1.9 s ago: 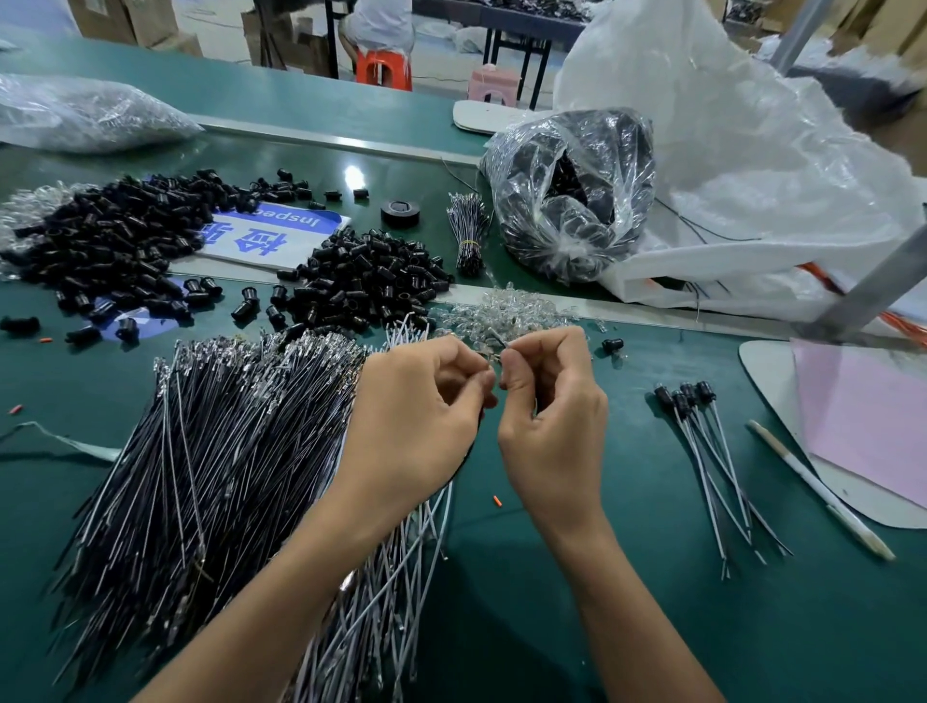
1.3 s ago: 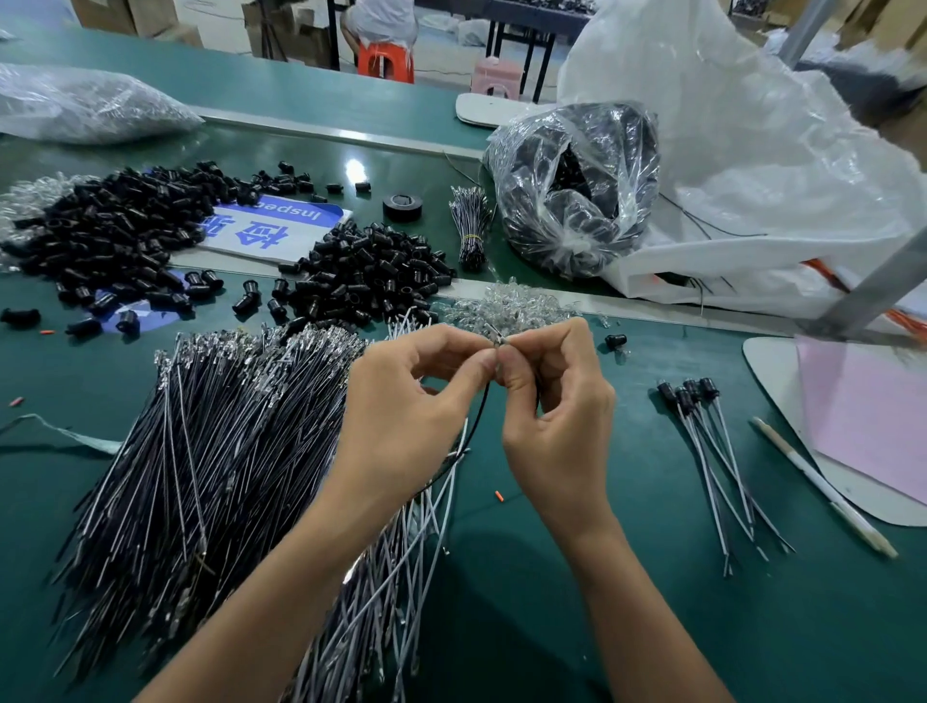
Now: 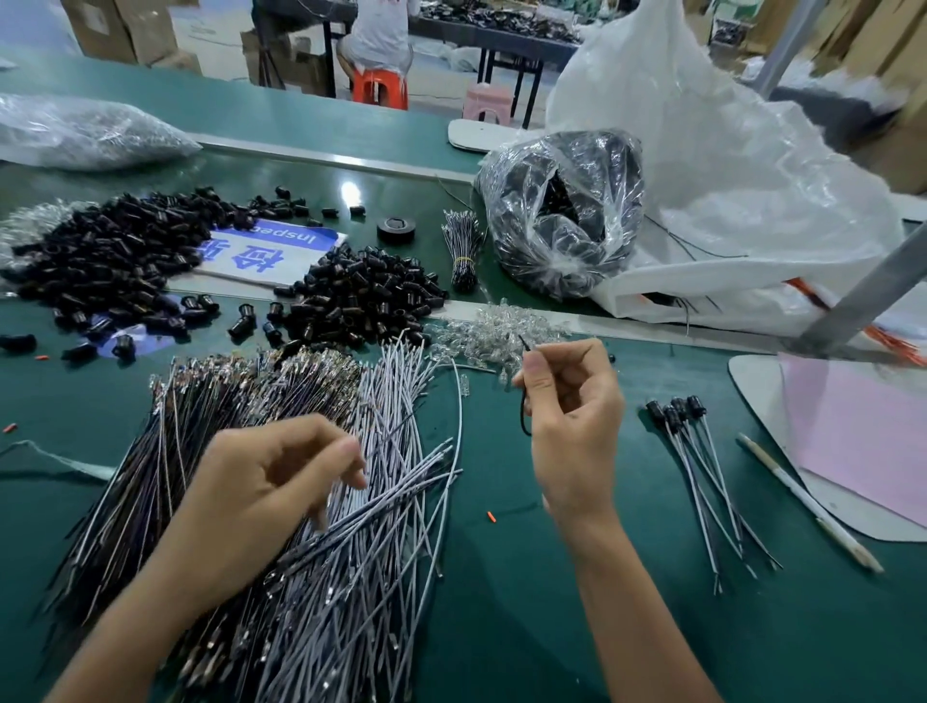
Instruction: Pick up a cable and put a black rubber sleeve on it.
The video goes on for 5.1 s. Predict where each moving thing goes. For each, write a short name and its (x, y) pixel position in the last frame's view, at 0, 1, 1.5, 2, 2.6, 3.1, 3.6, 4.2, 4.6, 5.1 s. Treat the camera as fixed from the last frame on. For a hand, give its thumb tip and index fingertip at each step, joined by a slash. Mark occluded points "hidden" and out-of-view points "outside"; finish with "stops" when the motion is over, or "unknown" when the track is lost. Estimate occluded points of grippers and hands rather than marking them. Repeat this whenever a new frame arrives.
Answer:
pair of black and grey cables: (523, 406) (499, 470) (488, 465) (503, 406) (529, 378) (544, 397) (543, 403) (486, 379) (485, 388) (519, 414)
black rubber sleeve: hidden hidden hidden hidden hidden hidden hidden (423, 357) (430, 363) (457, 401)
left hand: (346, 432)/(366, 469) (466, 400)/(468, 382) (456, 399)/(440, 381) (490, 362)/(480, 351) (391, 313)/(391, 287) (360, 320)/(365, 304) (376, 325)/(376, 305) (451, 373)/(442, 345) (439, 379)/(445, 348) (466, 421)/(458, 385)
right hand: (527, 351)/(532, 359) (456, 400)/(458, 402) (455, 406)/(460, 409) (481, 385)/(483, 385) (504, 373)/(512, 376) (504, 377)/(509, 380) (500, 379)/(504, 382) (484, 388)/(490, 392) (487, 392)/(491, 397) (472, 400)/(476, 402)

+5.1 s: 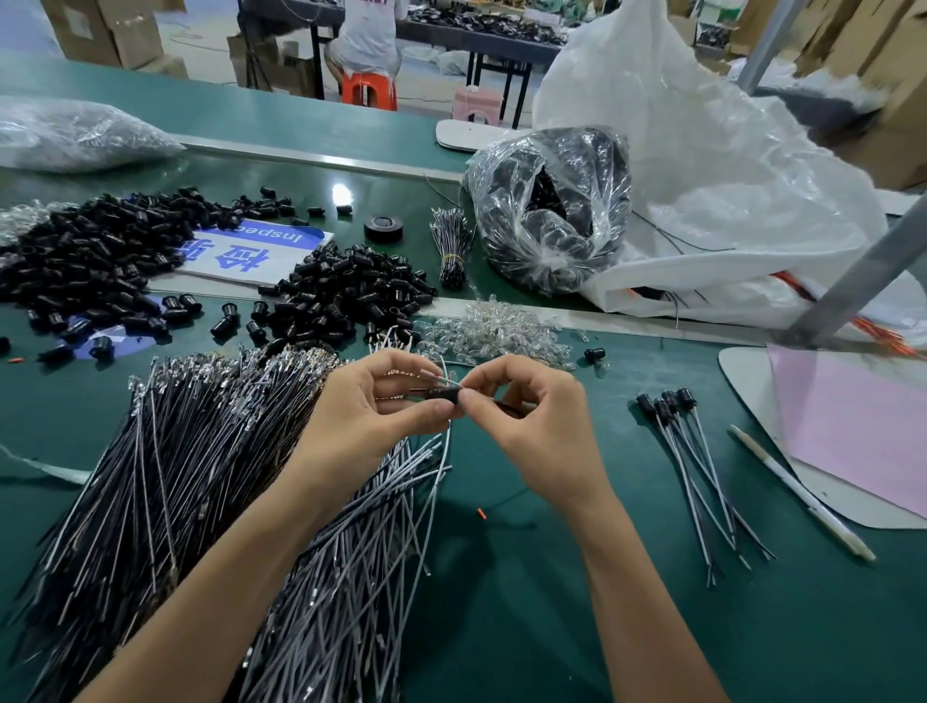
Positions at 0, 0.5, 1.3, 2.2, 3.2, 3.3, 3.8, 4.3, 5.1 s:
pair of black and grey cables: (507, 406) (458, 376) (458, 387) (492, 409) (495, 407) (494, 406) (489, 412) (438, 351) (516, 490)
black rubber sleeve: (443, 394) (427, 369) (425, 369) (456, 387) (474, 397) (474, 396) (473, 403) (523, 379) (487, 392)
left hand: (452, 414)/(444, 377) (411, 375)/(406, 366) (407, 378)/(397, 364) (442, 394)/(430, 380) (464, 411)/(466, 380) (462, 410)/(466, 384) (459, 391)/(466, 385) (345, 325)/(355, 325) (493, 415)/(500, 395)
right hand: (459, 393)/(462, 395) (462, 376)/(464, 378) (475, 392)/(466, 397) (506, 396)/(498, 401) (479, 410)/(473, 380) (477, 411)/(472, 382) (457, 411)/(473, 397) (510, 388)/(524, 383) (473, 415)/(496, 347)

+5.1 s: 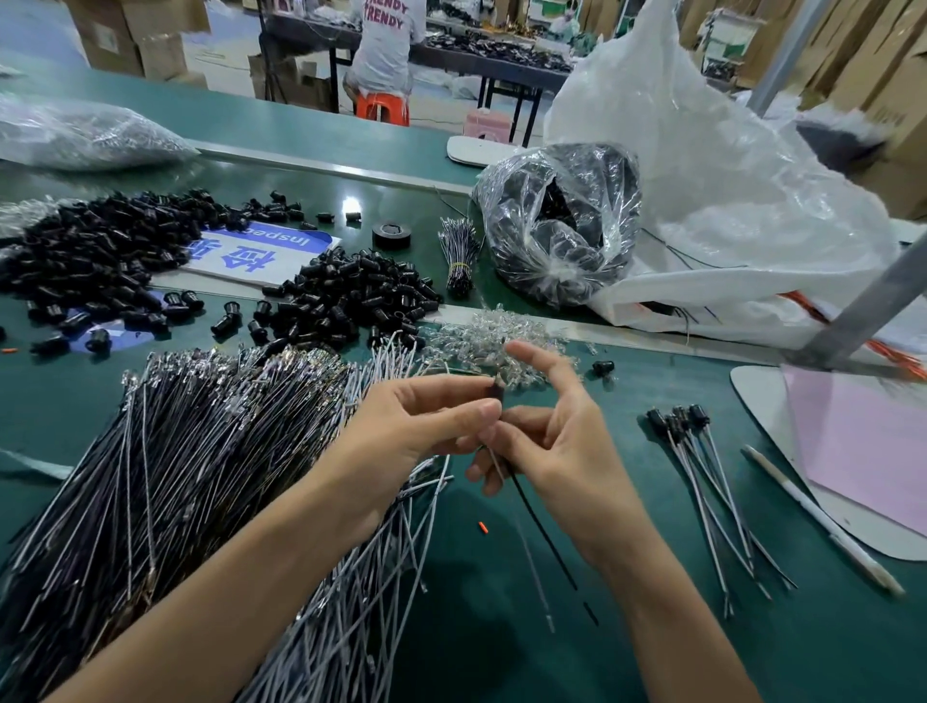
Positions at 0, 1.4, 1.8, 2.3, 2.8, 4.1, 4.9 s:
pair of black and grey cables: (521, 500) (490, 483) (475, 476) (484, 477) (485, 478) (476, 448) (484, 444)
black rubber sleeve: (494, 394) (454, 395) (452, 395) (456, 395) (456, 396) (459, 407) (462, 399)
left hand: (500, 417)/(506, 398) (440, 375)/(456, 368) (430, 368)/(459, 362) (438, 373)/(456, 361) (440, 371)/(462, 368) (449, 385)/(465, 378) (454, 382)/(462, 363)
right hand: (477, 419)/(504, 348) (454, 420)/(450, 429) (455, 417)/(448, 422) (458, 418)/(452, 424) (457, 422)/(458, 432) (456, 425)/(453, 429) (460, 420)/(454, 419)

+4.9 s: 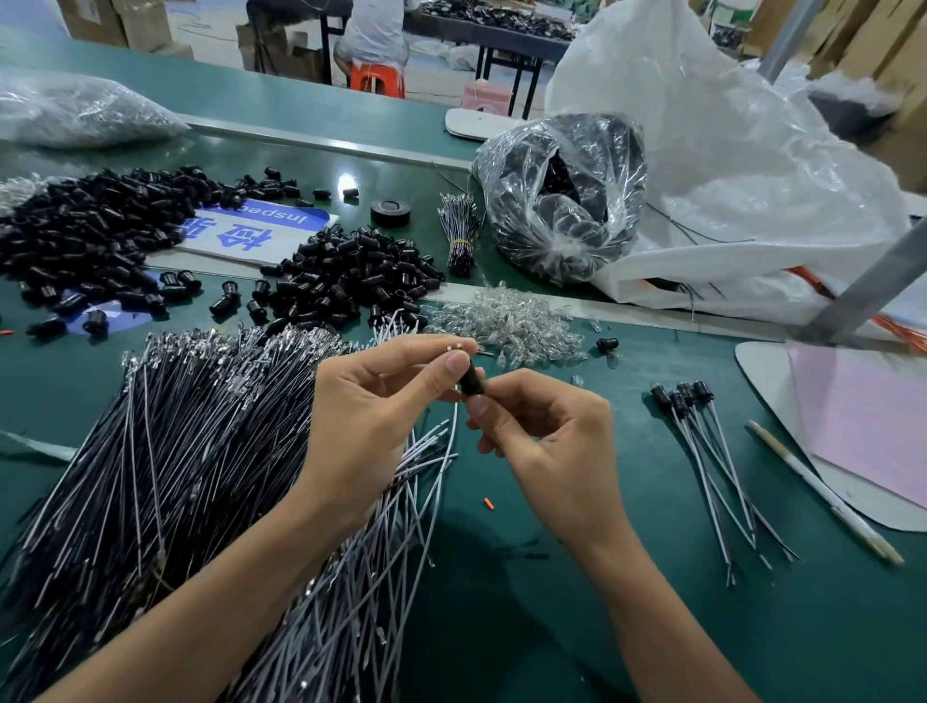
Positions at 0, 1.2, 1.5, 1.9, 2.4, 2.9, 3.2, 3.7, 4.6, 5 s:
pair of black and grey cables: (492, 423) (508, 448) (503, 447) (490, 421) (490, 421) (485, 429) (476, 428) (467, 460) (429, 459) (431, 457)
black rubber sleeve: (469, 378) (473, 367) (468, 362) (461, 351) (463, 352) (467, 364) (465, 360) (443, 334) (488, 385) (493, 392)
small clear bulb: hidden hidden hidden hidden hidden hidden hidden hidden (523, 367) (508, 383)
left hand: (461, 362)/(469, 342) (484, 392)/(483, 345) (477, 385)/(476, 341) (469, 371)/(466, 321) (472, 371)/(469, 321) (488, 397)/(486, 347) (483, 390)/(480, 332) (453, 360)/(459, 332) (488, 406)/(488, 386) (490, 409)/(495, 392)
right hand: (467, 400)/(461, 399) (470, 390)/(470, 403) (469, 395)/(466, 403) (468, 399)/(467, 405) (469, 397)/(465, 403) (468, 389)/(466, 410) (459, 399)/(463, 416) (440, 407)/(444, 431) (536, 356)/(519, 357) (512, 382)/(500, 380)

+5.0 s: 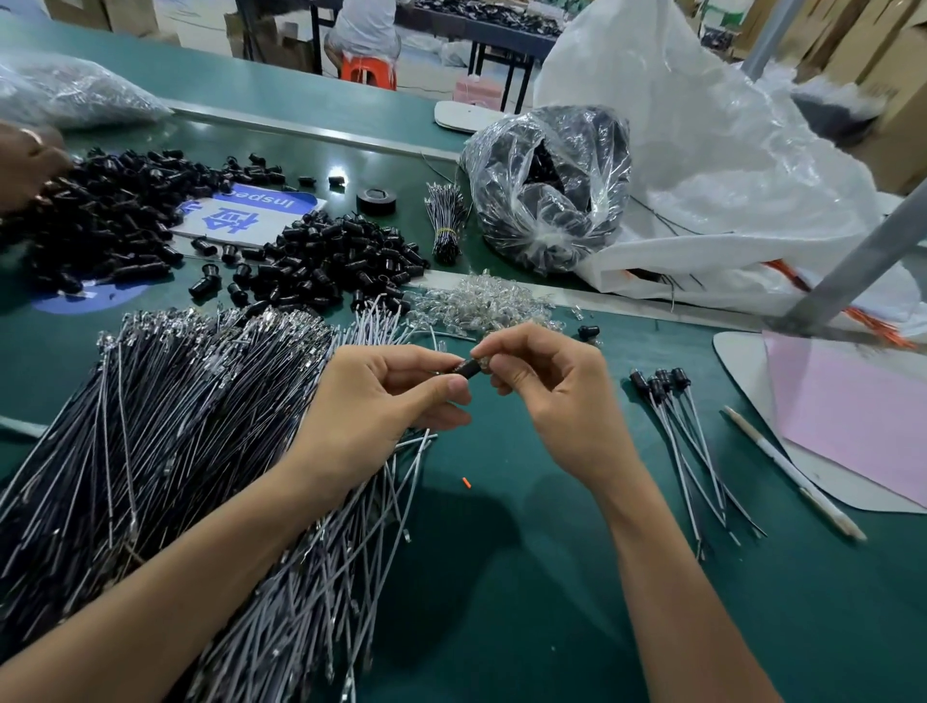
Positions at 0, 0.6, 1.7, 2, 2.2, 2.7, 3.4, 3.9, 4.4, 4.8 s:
pair of black and grey cables: (406, 432) (403, 441) (403, 438) (405, 433) (406, 436) (413, 435) (412, 443) (418, 444) (539, 390) (662, 468)
black rubber sleeve: (468, 368) (467, 378) (469, 382) (471, 384) (470, 386) (473, 381) (476, 390) (474, 386) (636, 299) (632, 381)
small clear bulb: (484, 361) (482, 370) (484, 378) (483, 380) (482, 381) (486, 374) (487, 384) hidden hidden hidden
left hand: (465, 385)/(470, 369) (463, 396)/(469, 378) (465, 402)/(472, 373) (472, 404)/(479, 379) (465, 404)/(473, 384) (469, 402)/(483, 381) (475, 404)/(490, 388) (473, 403)/(487, 381) (443, 343)/(462, 328) (375, 322)/(372, 292)
right hand: (488, 360)/(475, 357) (479, 368)/(480, 370) (484, 375)/(486, 378) (482, 374)/(485, 378) (478, 380)/(487, 386) (481, 370)/(484, 377) (483, 382)/(491, 388) (483, 375)/(478, 376) (648, 286)/(624, 288) (638, 351)/(643, 355)

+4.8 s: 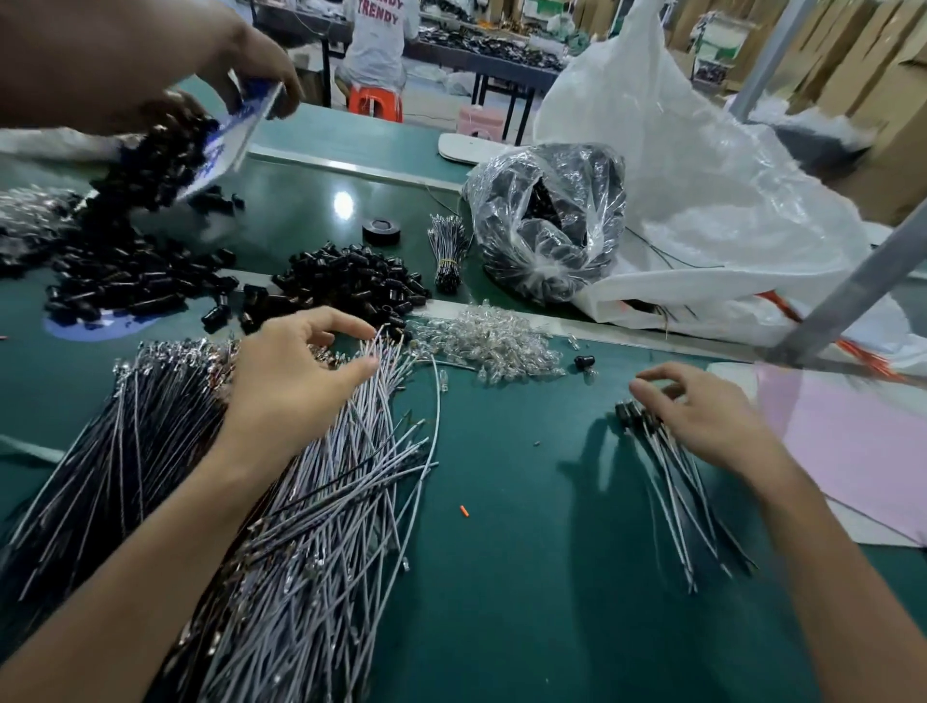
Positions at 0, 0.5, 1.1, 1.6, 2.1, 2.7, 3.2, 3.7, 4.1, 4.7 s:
pair of black and grey cables: hidden hidden hidden (410, 401) (445, 395) (482, 390) (535, 450) (524, 455) (523, 459) (520, 466)
left hand: (379, 356)/(377, 328) (418, 430)/(406, 415) (413, 443)/(388, 451) (432, 384)/(421, 400) (444, 410)/(448, 411) (451, 432)/(475, 429) (400, 337)/(399, 327) (388, 318)/(398, 317) (395, 310)/(415, 298) (445, 376)/(442, 358)
right hand: (631, 383)/(636, 387) (436, 387)/(433, 400) (457, 397)/(440, 402) (429, 368)/(419, 384) (453, 366)/(443, 359) (511, 329)/(505, 326) (520, 381)/(519, 374) (503, 387)/(505, 381) (502, 388)/(504, 383) (481, 399)/(486, 392)

